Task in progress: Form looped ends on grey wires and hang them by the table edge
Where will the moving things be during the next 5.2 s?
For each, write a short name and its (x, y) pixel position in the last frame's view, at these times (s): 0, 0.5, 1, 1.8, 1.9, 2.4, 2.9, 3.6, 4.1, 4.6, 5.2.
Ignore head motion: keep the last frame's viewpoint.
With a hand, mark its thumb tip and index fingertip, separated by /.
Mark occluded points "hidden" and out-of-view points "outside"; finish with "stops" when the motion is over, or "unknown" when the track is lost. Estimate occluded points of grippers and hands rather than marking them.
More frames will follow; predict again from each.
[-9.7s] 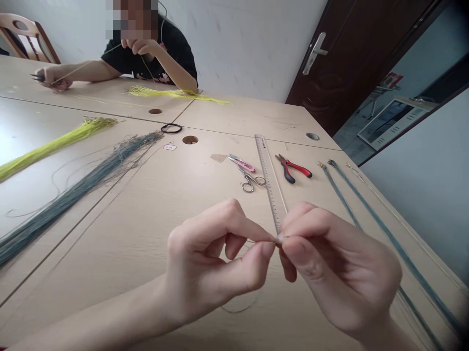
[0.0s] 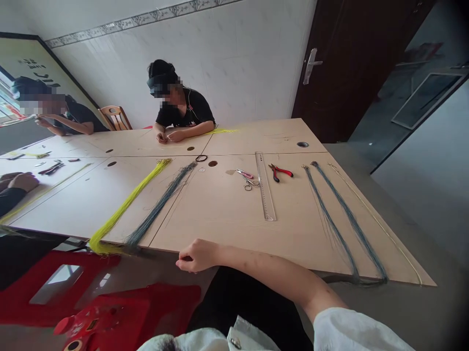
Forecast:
right hand: (178, 270)/(185, 268) (178, 270)/(187, 267) (225, 213)/(227, 209) (249, 213)/(253, 209) (249, 214)/(253, 211) (275, 210)/(276, 206) (325, 222)/(327, 220) (372, 265)/(339, 253) (400, 278)/(359, 256) (375, 243)/(353, 227) (415, 283)/(372, 260)

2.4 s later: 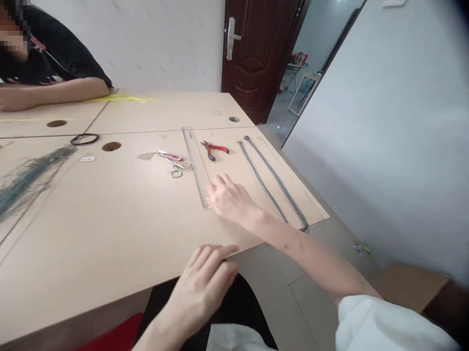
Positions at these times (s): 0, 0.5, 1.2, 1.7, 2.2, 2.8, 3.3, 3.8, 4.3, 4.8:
single thin grey wire: hidden hidden hidden hidden hidden hidden hidden (191, 204) (164, 180) (169, 184)
left hand: (230, 270)/(236, 274) (230, 250)/(234, 253) (224, 249)/(228, 252) (224, 249)/(228, 252) (224, 248)/(229, 253) (224, 249)/(228, 253) (225, 249)/(229, 252) (183, 207)/(185, 211) (161, 169)/(170, 177) (172, 184)/(174, 188)
right hand: (213, 197)/(214, 191) (263, 195)/(264, 192) (301, 222)/(277, 221) (317, 224)/(291, 217) (298, 201)/(283, 193) (323, 224)/(298, 216) (332, 234)/(308, 229) (200, 204)/(193, 204) (161, 174)/(165, 179) (168, 178)/(169, 184)

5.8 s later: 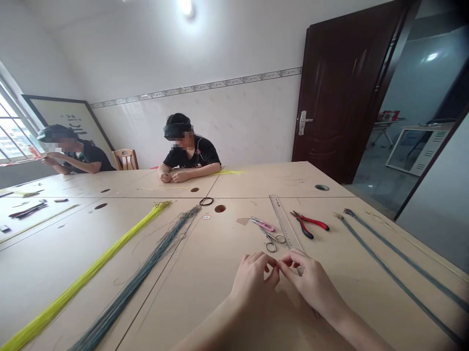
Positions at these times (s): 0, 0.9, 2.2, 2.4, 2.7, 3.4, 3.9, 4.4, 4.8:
single thin grey wire: (278, 266) (279, 262) (285, 267) (284, 267) (284, 270) (286, 268) (285, 268) (287, 270) (288, 272)
left hand: (273, 268)/(276, 271) (274, 265)/(278, 274) (280, 266)/(284, 275) (280, 268)/(285, 277) (284, 270)/(285, 281) (285, 266)/(289, 274) (285, 267)/(286, 278) (286, 269)/(287, 280) (287, 271)/(288, 282)
right hand: (279, 261)/(280, 272) (285, 263)/(283, 271) (291, 259)/(289, 269) (290, 263)/(287, 270) (288, 268)/(288, 272) (290, 263)/(291, 271) (290, 265)/(290, 273) (291, 268)/(292, 276) (294, 271)/(295, 279)

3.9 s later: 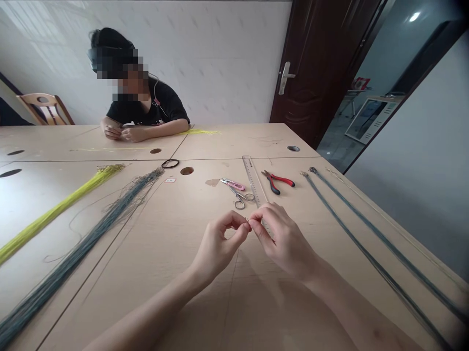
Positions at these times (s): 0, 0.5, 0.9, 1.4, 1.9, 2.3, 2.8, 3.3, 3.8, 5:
single thin grey wire: (248, 225) (250, 227) (250, 229) (248, 235) (255, 235) (256, 232) (252, 230) (256, 237) (256, 236) (252, 230)
left hand: (249, 224)/(248, 234) (250, 226)/(249, 237) (250, 228)/(250, 238) (248, 232)/(248, 243) (254, 236)/(256, 244) (254, 232)/(255, 244) (250, 236)/(250, 246) (253, 240)/(253, 250) (255, 239)/(255, 250) (251, 233)/(251, 245)
right hand: (253, 222)/(253, 230) (254, 225)/(254, 232) (256, 228)/(256, 236) (260, 224)/(256, 228) (262, 226)/(255, 233) (263, 227)/(258, 231) (259, 233)/(257, 237) (260, 236)/(262, 242) (262, 233)/(260, 238) (257, 235)/(253, 236)

